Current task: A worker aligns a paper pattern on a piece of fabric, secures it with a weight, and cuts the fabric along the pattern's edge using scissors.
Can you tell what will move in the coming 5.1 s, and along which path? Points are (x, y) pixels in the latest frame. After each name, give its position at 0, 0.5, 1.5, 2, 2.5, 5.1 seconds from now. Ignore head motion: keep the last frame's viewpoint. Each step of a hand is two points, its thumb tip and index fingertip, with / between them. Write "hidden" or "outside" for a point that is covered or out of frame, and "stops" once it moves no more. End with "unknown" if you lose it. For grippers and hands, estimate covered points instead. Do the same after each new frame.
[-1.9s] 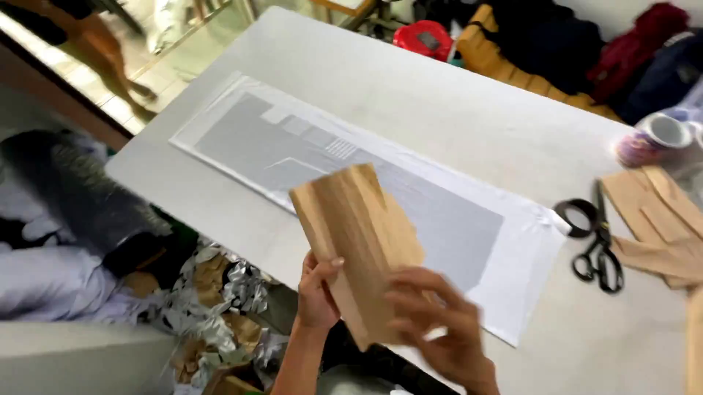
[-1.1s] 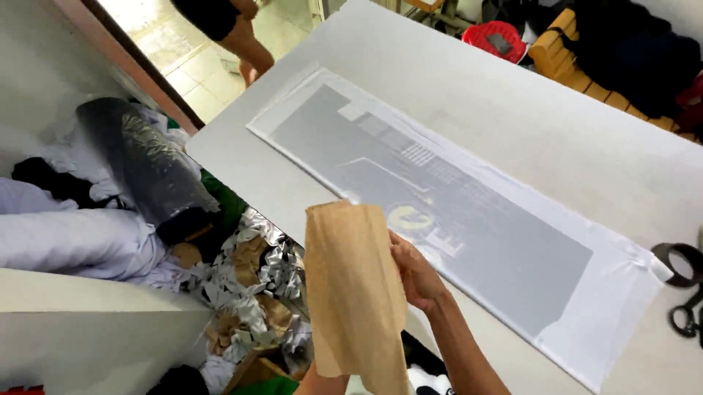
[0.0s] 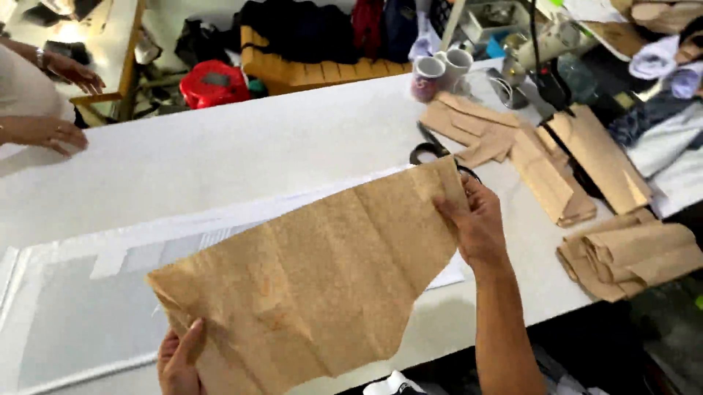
brown paper pattern marked SM: (313, 280) (288, 267) (364, 241) (387, 234) (406, 228) (536, 267)
left hand: (198, 321)/(201, 311) (159, 297)/(159, 278) (335, 274)/(323, 252) unknown
right hand: (436, 193)/(439, 186) (448, 194)/(453, 205) (398, 253)/(399, 253) (480, 140)/(481, 138) (488, 113)/(486, 113) (661, 275)/(688, 259)

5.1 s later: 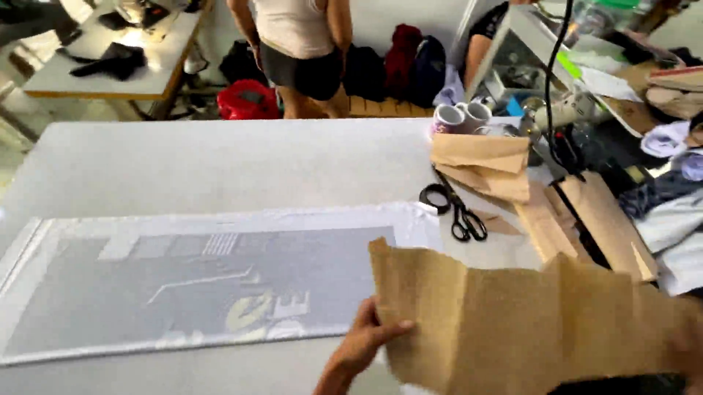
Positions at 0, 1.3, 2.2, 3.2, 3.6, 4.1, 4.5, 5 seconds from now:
brown paper pattern marked SM: (527, 324) (240, 297) (243, 279) (266, 278) (271, 280) stops
left hand: (410, 326)/(404, 311) (118, 290)/(118, 296) (91, 305)/(103, 285) (154, 293)/(150, 272) (162, 309)/(161, 278) (168, 307)/(169, 291) (164, 317)/(169, 300) (159, 318)/(165, 306)
right hand: (661, 356)/(691, 343) (388, 293)/(388, 297) (400, 280)/(398, 275) (402, 271)/(407, 270) (403, 272)/(406, 274) (404, 273)/(406, 273) stops

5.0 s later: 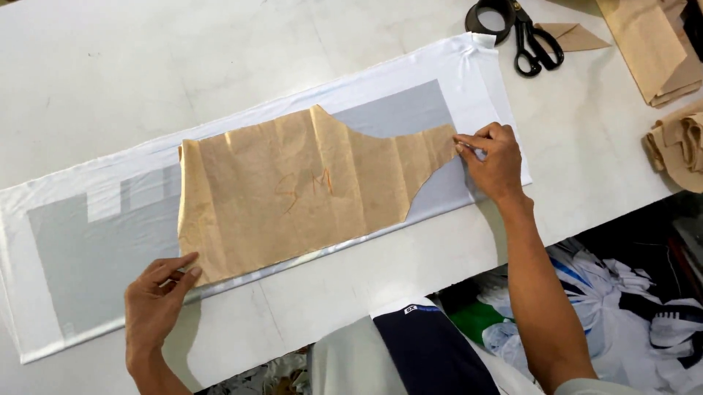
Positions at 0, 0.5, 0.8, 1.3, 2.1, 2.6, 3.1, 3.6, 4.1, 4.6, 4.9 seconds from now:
left hand: (197, 270)/(197, 256) (196, 270)/(195, 259) (197, 275)/(196, 265) (195, 279)/(193, 275) (191, 282)/(187, 276) (192, 284)/(190, 278) (199, 281)/(196, 277) (199, 280)/(194, 274) (198, 278)/(192, 272) (192, 276)/(188, 272) (192, 279)/(186, 275)
right hand: (458, 145)/(456, 135) (460, 145)/(456, 138) (460, 147)/(458, 136) (461, 145)/(458, 136) (463, 148)/(456, 140) (463, 149)/(456, 141) (465, 150)/(457, 144) (473, 143)/(456, 144) (465, 152)/(455, 148) stops

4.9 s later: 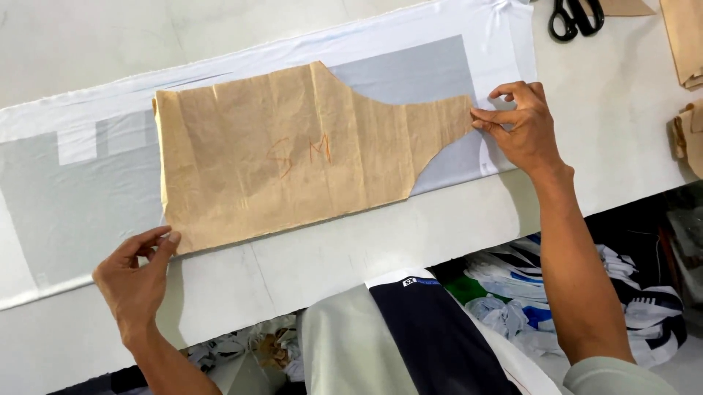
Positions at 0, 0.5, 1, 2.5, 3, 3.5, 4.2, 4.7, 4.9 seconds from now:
right hand: (475, 119)/(474, 113) (485, 112)/(473, 114) (472, 120)/(473, 111) (480, 116)/(468, 110) (439, 155)/(471, 118) (413, 174)/(473, 126) (410, 176)/(475, 113) (408, 174)/(466, 125) (407, 175)/(458, 105)

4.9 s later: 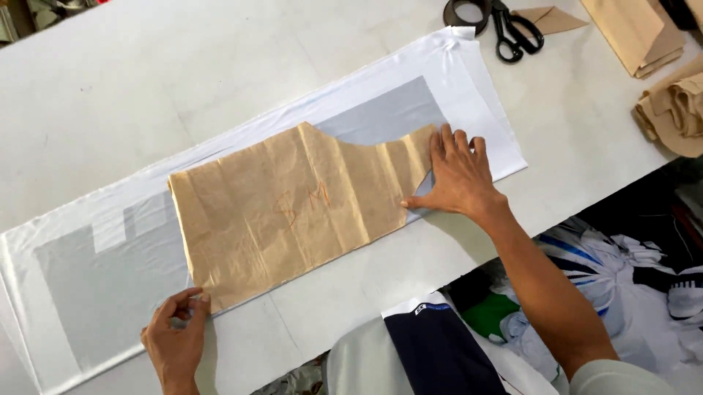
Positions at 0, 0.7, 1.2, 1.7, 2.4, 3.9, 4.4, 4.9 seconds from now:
brown paper pattern marked SM: (299, 206) (300, 208) (317, 195) stops
left hand: (205, 299)/(201, 293) (205, 299)/(201, 292) (401, 198)/(411, 173) (406, 209)/(418, 176) (405, 209)/(417, 178) (410, 205)/(419, 180) (409, 214)/(416, 181) (407, 222)/(409, 183)
right hand: (403, 205)/(436, 134) (401, 197)/(446, 138) (402, 198)/(444, 137) (403, 195)/(424, 158) (406, 197)/(433, 157) (404, 200)/(438, 151) (405, 206)/(440, 152) (401, 219)/(440, 152)

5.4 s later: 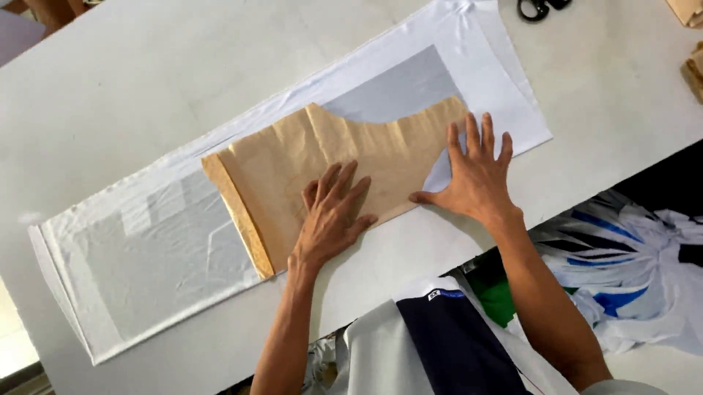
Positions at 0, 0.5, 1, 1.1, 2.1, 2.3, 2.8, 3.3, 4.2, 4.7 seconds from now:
black ring weight: outside outside outside outside outside outside (393, 149) (396, 162) stops
left hand: (375, 216)/(370, 181) (349, 219)/(349, 191) (346, 216)/(324, 190) (346, 199)/(325, 178) outside (476, 37)/outside (403, 178)/(395, 133) (402, 174)/(431, 138) (414, 166)/(465, 120) (408, 172)/(467, 120)
right hand: (407, 203)/(452, 129) (406, 203)/(451, 129) (409, 200)/(454, 127) (413, 200)/(454, 127) (405, 208)/(453, 127) (410, 206)/(455, 126) (411, 202)/(454, 131) (413, 201)/(455, 128) (537, 50)/(544, 28) (542, 46)/(549, 40)

